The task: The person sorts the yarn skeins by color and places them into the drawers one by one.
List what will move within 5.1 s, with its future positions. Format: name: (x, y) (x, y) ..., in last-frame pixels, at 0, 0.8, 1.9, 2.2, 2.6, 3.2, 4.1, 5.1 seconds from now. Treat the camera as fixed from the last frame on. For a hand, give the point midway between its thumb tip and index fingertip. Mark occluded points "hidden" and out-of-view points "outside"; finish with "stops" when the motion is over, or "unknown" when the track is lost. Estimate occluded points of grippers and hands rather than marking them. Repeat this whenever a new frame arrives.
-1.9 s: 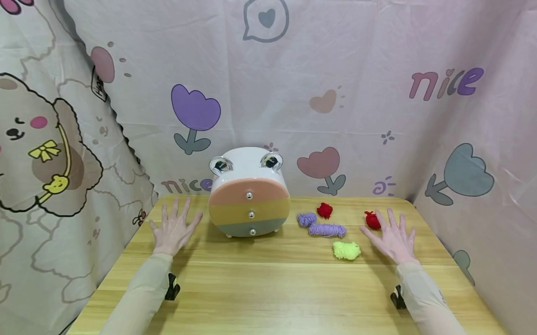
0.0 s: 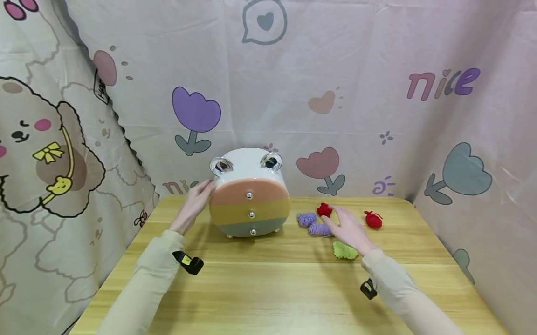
peach-pink drawer: (249, 194) (249, 194) (249, 194) (249, 193) (249, 194) (249, 198) (249, 204) (250, 207)
right hand: (322, 212) (264, 199) (243, 199) (241, 199) (242, 198) (241, 204) (242, 213) (244, 221)

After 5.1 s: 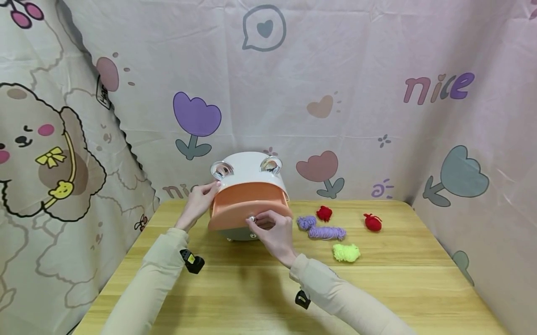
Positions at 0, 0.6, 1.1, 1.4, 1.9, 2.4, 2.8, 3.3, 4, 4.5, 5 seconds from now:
neon yellow yarn skein: (347, 253) (347, 253) (347, 253) (347, 253) (347, 253) (347, 253) (347, 253) (345, 253) (344, 252) (344, 246) (339, 224)
right hand: (245, 224) (246, 224) (285, 226) (319, 226) (349, 234) (349, 248) (348, 252) (349, 255) (350, 257) (349, 251) (344, 228)

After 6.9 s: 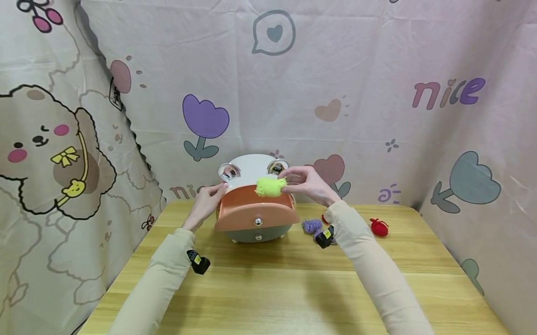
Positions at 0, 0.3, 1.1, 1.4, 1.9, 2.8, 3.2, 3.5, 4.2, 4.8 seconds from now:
neon yellow yarn skein: (271, 187) (264, 201) (264, 201) (264, 201) (264, 201) (264, 201) (264, 201) (264, 201) (264, 201) hidden
right hand: (275, 185) (274, 182) (291, 188) (298, 199) (289, 217) (256, 228) (252, 226) (251, 225) (252, 220) (251, 211)

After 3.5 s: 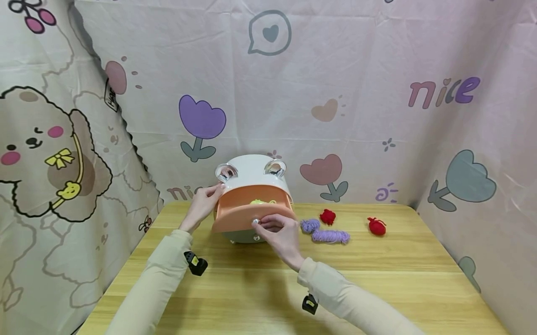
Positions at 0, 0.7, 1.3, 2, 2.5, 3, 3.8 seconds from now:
peach-pink drawer: (254, 213) (254, 210) (253, 204) (253, 200) stops
right hand: (249, 226) (249, 220) (248, 211) (248, 206) (247, 204) (247, 204) (251, 221)

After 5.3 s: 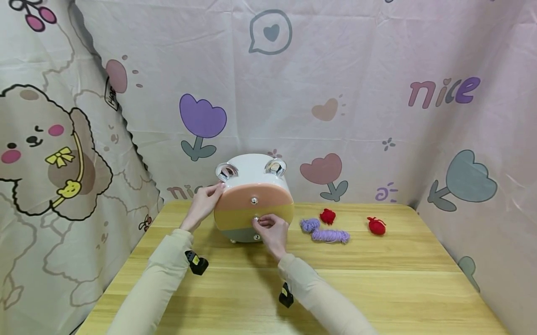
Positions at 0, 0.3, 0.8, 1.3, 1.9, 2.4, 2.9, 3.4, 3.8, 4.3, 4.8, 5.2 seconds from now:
yellow drawer: (255, 220) (254, 220) (254, 223) (254, 226) (255, 231) stops
right hand: (249, 223) (248, 225) (248, 229) (249, 236) (249, 243) (250, 247) (250, 249) (250, 249) (257, 252) (302, 247) (339, 235) (343, 234)

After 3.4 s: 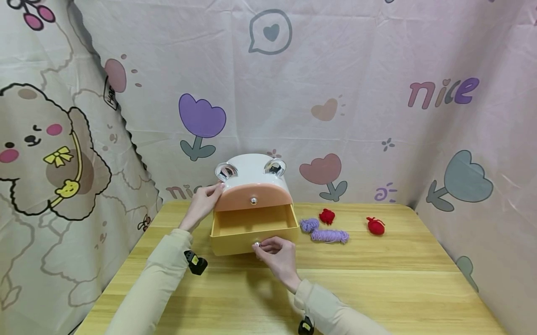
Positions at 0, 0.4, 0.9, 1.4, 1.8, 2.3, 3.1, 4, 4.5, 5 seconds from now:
long purple yarn skein: (330, 236) (330, 236) (330, 236) (330, 236) (330, 236) (330, 236) (329, 238) (334, 224) (329, 213) (311, 207)
right hand: (250, 249) (257, 252) (302, 247) (339, 235) (343, 234) (340, 236) (337, 240) (340, 229) (337, 218) (321, 211)

